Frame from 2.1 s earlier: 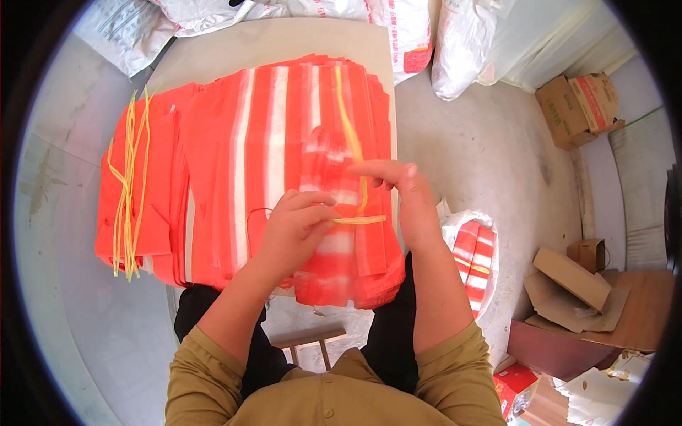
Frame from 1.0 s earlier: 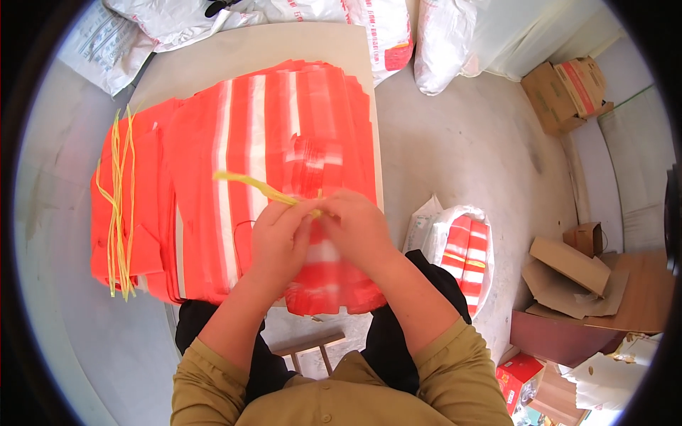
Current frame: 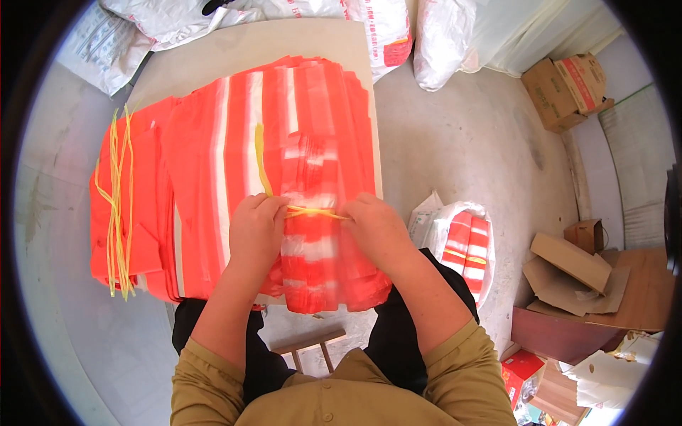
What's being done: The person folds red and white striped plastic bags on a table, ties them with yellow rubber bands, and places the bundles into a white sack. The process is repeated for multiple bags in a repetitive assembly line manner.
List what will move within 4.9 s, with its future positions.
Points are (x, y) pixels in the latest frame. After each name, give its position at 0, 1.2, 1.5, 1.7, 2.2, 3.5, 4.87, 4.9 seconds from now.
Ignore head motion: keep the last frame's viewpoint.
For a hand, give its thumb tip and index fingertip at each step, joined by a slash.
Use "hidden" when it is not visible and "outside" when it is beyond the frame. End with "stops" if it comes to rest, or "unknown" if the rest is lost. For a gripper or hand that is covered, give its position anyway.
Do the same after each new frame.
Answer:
yellow tie band: (307, 211) (297, 198) (297, 198) (282, 204) (328, 197) (316, 209) stops
left hand: (281, 206)/(281, 202) (296, 214)/(288, 214) (306, 219)/(303, 217) (308, 222)/(309, 206) (311, 218)/(309, 204) (309, 216)/(309, 212) (303, 239)/(297, 219) (304, 239)/(296, 217)
right hand: (347, 221)/(347, 216) (315, 216)/(319, 219) (316, 217)/(315, 211) (317, 215)/(316, 213) (320, 210)/(323, 210) (324, 213)/(315, 199) (334, 222)/(343, 193) (333, 222)/(341, 193)

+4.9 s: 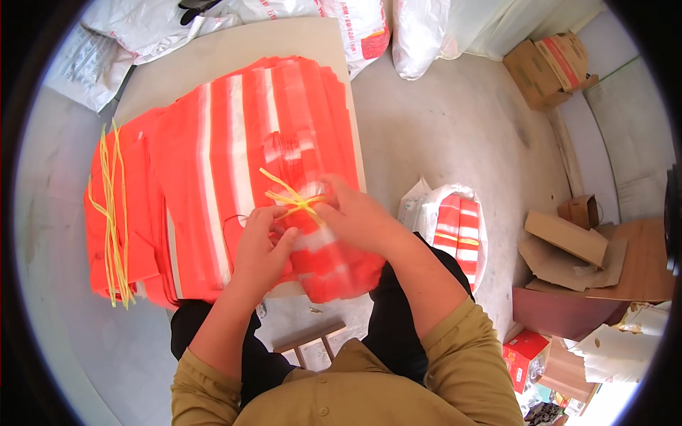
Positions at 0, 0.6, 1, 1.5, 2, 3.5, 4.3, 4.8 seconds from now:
folded bundle of red and white striped bags: (306, 216) (297, 214) (320, 210) (318, 208) (333, 201) (457, 244) (457, 245) (455, 253)
yellow tie band: (299, 202) (292, 201) (306, 194) (305, 194) (329, 175) (455, 244) hidden hidden
left hand: (291, 231)/(283, 210) (287, 218)/(289, 200) (317, 244)/(306, 215) (316, 247)/(302, 217) (312, 236)/(291, 200) (265, 232)/(258, 198) stops
right hand: (318, 211)/(324, 183) (306, 195)/(320, 154) (315, 204)/(310, 170) (314, 186)/(313, 159) (337, 218)/(356, 162) (462, 217)/(473, 211) (450, 218)/(463, 202) (447, 224)/(457, 208)

